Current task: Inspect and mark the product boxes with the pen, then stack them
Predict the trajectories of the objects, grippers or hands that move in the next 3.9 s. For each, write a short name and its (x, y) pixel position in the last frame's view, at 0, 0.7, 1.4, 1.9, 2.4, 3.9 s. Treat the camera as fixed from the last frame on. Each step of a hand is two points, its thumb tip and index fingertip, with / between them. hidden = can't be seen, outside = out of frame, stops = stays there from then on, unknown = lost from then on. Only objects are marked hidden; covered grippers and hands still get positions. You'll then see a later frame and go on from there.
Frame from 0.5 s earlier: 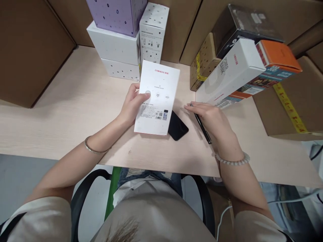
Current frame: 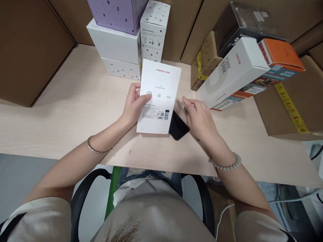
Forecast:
white power bank box with red logo: (159, 97) (142, 75) (157, 80) (158, 79) (145, 79) (218, 62)
black smartphone: (178, 126) (179, 108) (189, 110) (191, 112) (183, 109) (172, 137)
left hand: (150, 95)/(145, 89) (135, 86)/(122, 74) (152, 96)/(141, 77) (153, 98)/(141, 77) (142, 89)/(129, 79) (211, 85)/(199, 78)
right hand: (187, 112)/(180, 99) (174, 124)/(187, 105) (174, 133)/(203, 104) (175, 133)/(206, 106) (176, 125)/(190, 104) (192, 122)/(196, 124)

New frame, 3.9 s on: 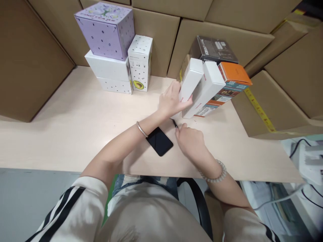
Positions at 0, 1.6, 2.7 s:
white power bank box with red logo: (190, 81) (191, 90) (191, 90)
black pen: (175, 124) (167, 121) hidden
white dotted avocado Super Meal box: (140, 63) (143, 54) (143, 115)
left hand: (192, 97)/(180, 92) (159, 69)/(145, 55) (126, 103)/(123, 86)
right hand: (179, 129)/(183, 130) (171, 126)/(174, 126) unknown

